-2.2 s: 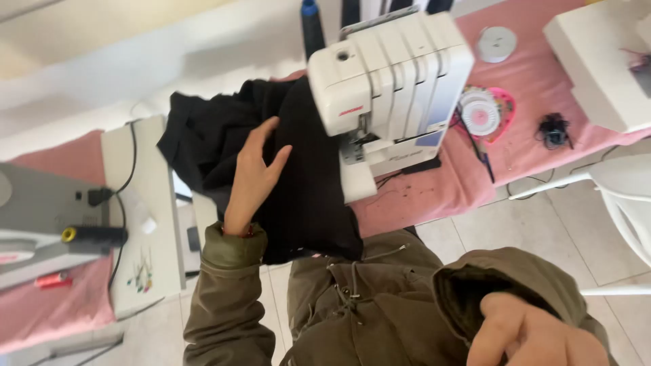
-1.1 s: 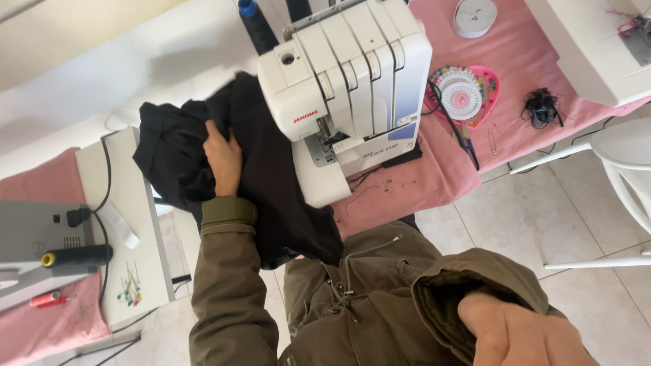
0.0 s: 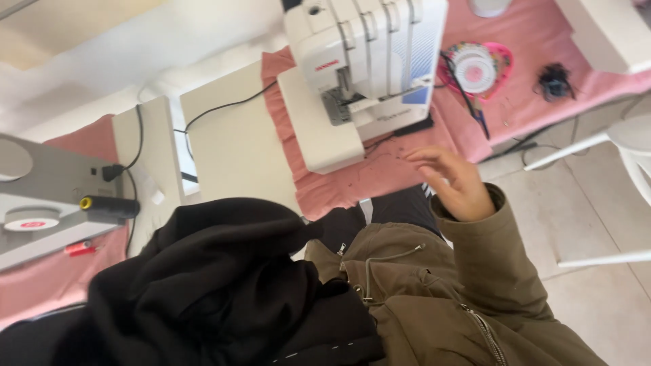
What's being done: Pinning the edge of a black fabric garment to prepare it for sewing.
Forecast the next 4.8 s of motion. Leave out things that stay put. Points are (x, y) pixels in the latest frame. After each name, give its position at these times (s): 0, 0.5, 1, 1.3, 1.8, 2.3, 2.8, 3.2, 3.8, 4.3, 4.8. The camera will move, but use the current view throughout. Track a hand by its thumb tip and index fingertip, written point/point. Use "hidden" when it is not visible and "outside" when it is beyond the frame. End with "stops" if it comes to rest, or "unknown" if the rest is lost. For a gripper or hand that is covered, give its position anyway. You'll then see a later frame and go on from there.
black fabric garment: (224, 290) (310, 292) (521, 331) outside outside outside outside outside outside outside outside
left hand: (247, 153)/(242, 122) (375, 218)/(381, 186) (574, 322)/(601, 292) outside outside outside outside outside outside outside outside
right hand: (425, 170)/(412, 158) (548, 307)/(537, 291) outside outside outside outside outside outside outside outside outside

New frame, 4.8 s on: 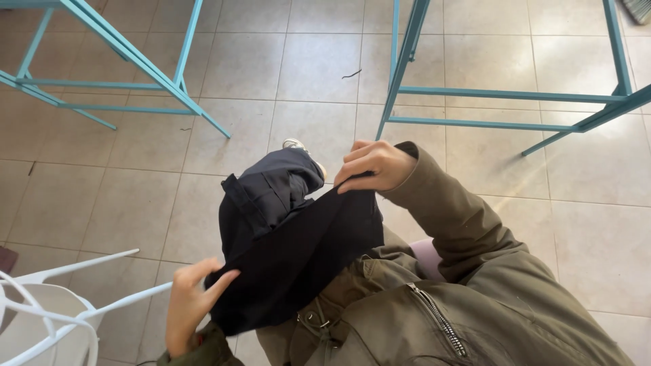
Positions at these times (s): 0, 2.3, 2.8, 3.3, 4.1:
black fabric garment: (295, 244) (255, 254) (239, 266) (268, 274) (250, 255)
left hand: (233, 273)/(219, 270) (172, 348)/outside (160, 356)/(183, 358) outside (240, 238)/(237, 237)

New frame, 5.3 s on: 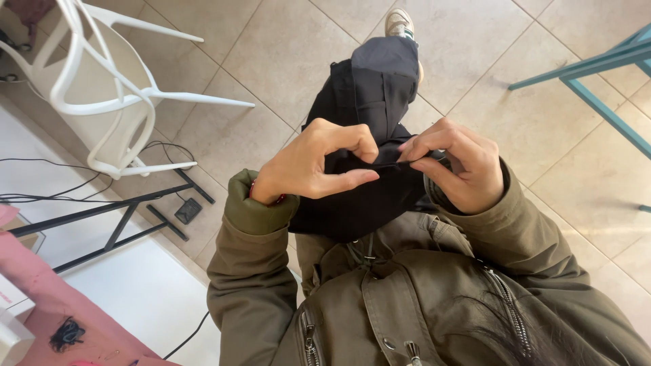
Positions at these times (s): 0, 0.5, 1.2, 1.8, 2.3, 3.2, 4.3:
black fabric garment: (366, 158) (359, 186) (366, 182) (361, 200) outside (353, 183) (357, 172)
left hand: (371, 178)/(363, 162) (343, 221)/(339, 206) (313, 162)/(349, 163) (310, 181)/(323, 184) outside (250, 179)/(271, 201) (318, 157)/(316, 152)
right hand: (413, 161)/(419, 154) (395, 197)/(384, 189) (407, 241)/(388, 228) (436, 248)/(427, 239) unknown

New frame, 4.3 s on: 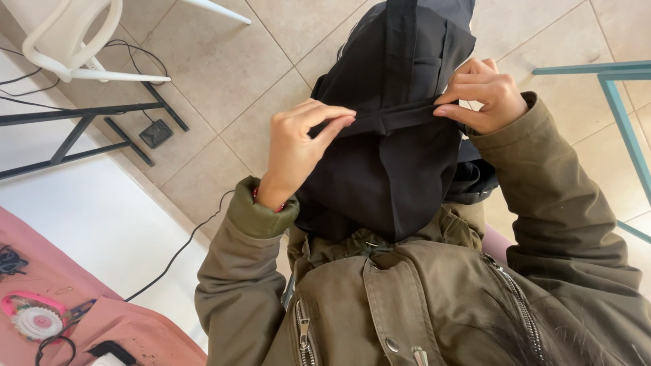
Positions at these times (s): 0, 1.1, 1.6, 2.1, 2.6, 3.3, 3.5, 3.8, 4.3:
black fabric garment: (387, 147) (394, 149) (395, 147) (385, 153) (386, 154) (390, 154) (386, 153) (379, 151) (372, 150)
left hand: (352, 123)/(351, 115) (373, 128)/(374, 108) (373, 131)/(377, 104) (372, 130)/(376, 106) (382, 126)/(383, 112) (381, 133)/(385, 120) (373, 121)/(376, 106) (360, 125)/(367, 108) (324, 127)/(322, 122)
right hand: (439, 119)/(441, 106) (438, 111)/(440, 101) (430, 109)/(431, 91) (396, 122)/(401, 115) (398, 121)/(402, 113) (395, 130)/(402, 118) (394, 119)/(399, 108) (401, 107)/(403, 96) (403, 107)/(405, 89)

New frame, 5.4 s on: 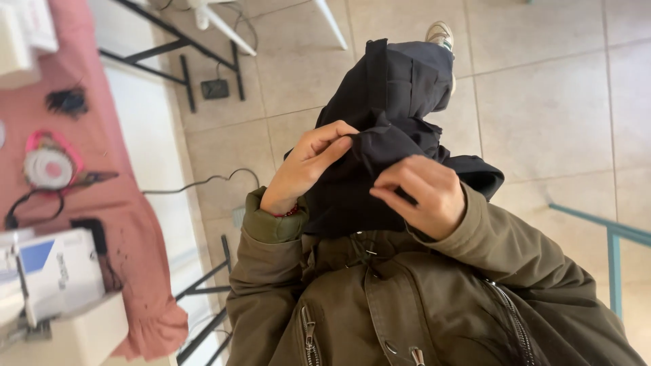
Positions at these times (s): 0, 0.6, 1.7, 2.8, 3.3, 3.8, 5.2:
black fabric garment: (376, 153) (277, 200) (212, 200) (200, 223) (227, 221) (220, 209) (279, 140)
dark thread snips: (95, 179) (95, 179) hidden hidden hidden (145, 111) (331, 153)
left hand: (350, 141)/(363, 147) (275, 226)/(288, 214) (200, 199)/(193, 205) (193, 225)/(187, 228) (214, 210)/(211, 215) (211, 210)/(204, 212) (303, 181)/(290, 148)
right hand: (377, 190)/(388, 179) (300, 185)/(303, 188) (181, 167)/(188, 169) (140, 151)/(137, 147) (100, 175)/(102, 168) (115, 84)/(138, 98) (325, 156)/(328, 168)

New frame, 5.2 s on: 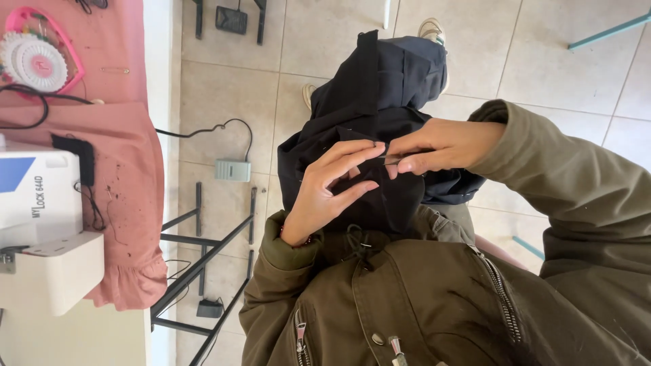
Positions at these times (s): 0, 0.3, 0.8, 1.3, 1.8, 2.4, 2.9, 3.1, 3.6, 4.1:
black fabric garment: (366, 137) (369, 130) (349, 155) (332, 145) (394, 125) (393, 145) (401, 140) (409, 135) stops
dark thread snips: (395, 159) (392, 155) (392, 131) (387, 116) (442, 153) (453, 159) (461, 154) (456, 168) (441, 172) (442, 172)
left hand: (375, 187)/(380, 151) (386, 183)/(393, 145) (326, 126)/(318, 82) (207, 46)/(207, 18) (406, 139)/(393, 121) (415, 162)/(405, 147) (424, 158)/(417, 148) (432, 163)/(419, 150) (439, 168)/(429, 155) (439, 169)/(431, 155)
right hand: (402, 166)/(391, 175) (404, 162)/(404, 174) (375, 156)/(383, 149) (371, 138)/(375, 131) (406, 160)/(417, 149) (422, 171)/(427, 169) (464, 161)/(444, 166) (466, 170)/(445, 174) (451, 180)/(445, 193) (452, 181)/(452, 196)

